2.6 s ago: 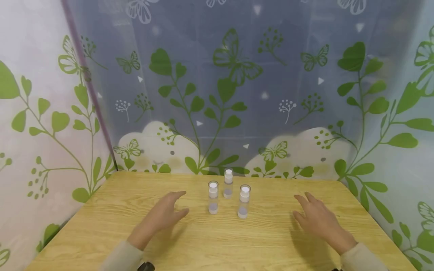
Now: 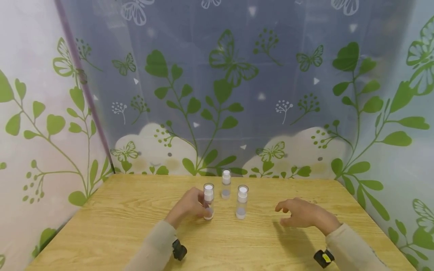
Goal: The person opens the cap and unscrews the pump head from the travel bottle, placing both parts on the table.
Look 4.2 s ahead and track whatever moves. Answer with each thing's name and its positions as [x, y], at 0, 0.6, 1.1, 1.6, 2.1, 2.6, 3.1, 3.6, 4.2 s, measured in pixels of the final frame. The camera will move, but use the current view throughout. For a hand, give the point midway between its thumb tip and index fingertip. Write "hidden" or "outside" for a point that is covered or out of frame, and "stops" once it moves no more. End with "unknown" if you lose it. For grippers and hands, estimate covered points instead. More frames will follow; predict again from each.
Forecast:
clear travel bottle: [208, 209] [201, 219] [203, 233] [207, 240] [210, 246] stops
clear plastic cap: [209, 190] [212, 200] [220, 216] [227, 228] [232, 236] stops
white pump head: [209, 193] [211, 203] [218, 218] [225, 229] [230, 237] stops
left hand: [210, 208] [203, 220] [206, 232] [209, 239] [210, 244] stops
right hand: [274, 213] [270, 217] [258, 218] [242, 222] [236, 230] [233, 236] stops

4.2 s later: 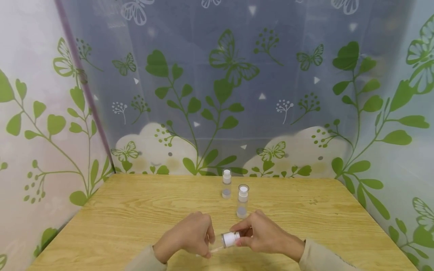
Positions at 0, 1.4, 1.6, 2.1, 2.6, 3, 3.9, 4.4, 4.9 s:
clear travel bottle: [212, 245] [211, 244] [211, 244] [210, 243] [185, 235] [190, 230] stops
clear plastic cap: [233, 238] [231, 237] [231, 236] [230, 236] [263, 216] [265, 218] [282, 217] [298, 217] [310, 217]
white pump head: [231, 239] [229, 239] [229, 237] [229, 237] [202, 228] [207, 223] [210, 224] stops
left hand: [212, 245] [209, 245] [209, 245] [207, 244] [186, 236] [190, 233] [195, 233] stops
right hand: [231, 233] [231, 232] [230, 231] [229, 232] [262, 212] [264, 213] [277, 219] [296, 214] [309, 212]

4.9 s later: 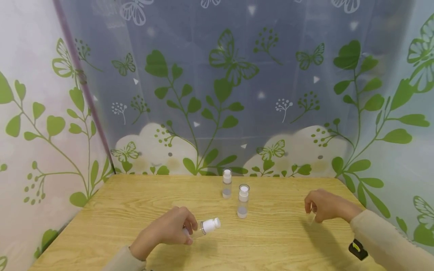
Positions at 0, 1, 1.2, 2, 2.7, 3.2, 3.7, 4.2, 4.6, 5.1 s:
clear travel bottle: [194, 230] [194, 231] [195, 231] [210, 231] [224, 236] stops
clear plastic cap: [311, 216] [317, 216] [322, 218] stops
white pump head: [212, 224] [212, 225] [213, 225] [227, 228] [242, 235] stops
left hand: [196, 233] [196, 234] [197, 233] [210, 232] [222, 236] [223, 236] [224, 236] [223, 234] [223, 237] [222, 238]
right hand: [309, 212] [318, 211] [315, 210] [266, 223] [244, 232] [241, 233] [238, 234] stops

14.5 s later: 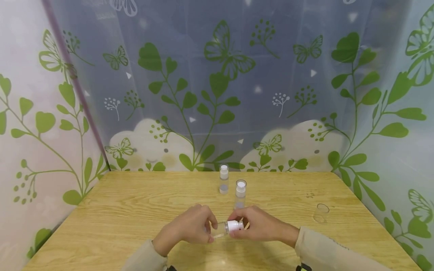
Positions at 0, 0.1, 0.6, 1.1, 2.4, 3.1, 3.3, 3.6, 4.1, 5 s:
clear travel bottle: [215, 230] [215, 230] [215, 230] [212, 227] [210, 225] [209, 227] [209, 226] [209, 226] [210, 226] [224, 240]
white pump head: [235, 225] [235, 226] [236, 225] [240, 220] [288, 236] stops
left hand: [215, 230] [215, 230] [214, 230] [209, 228] [207, 227] [207, 227] [207, 227] [207, 227] [208, 227] [226, 239]
right hand: [228, 224] [229, 225] [230, 225] [233, 220] [279, 230] [279, 225] [280, 225] [280, 225] [279, 225] [273, 213]

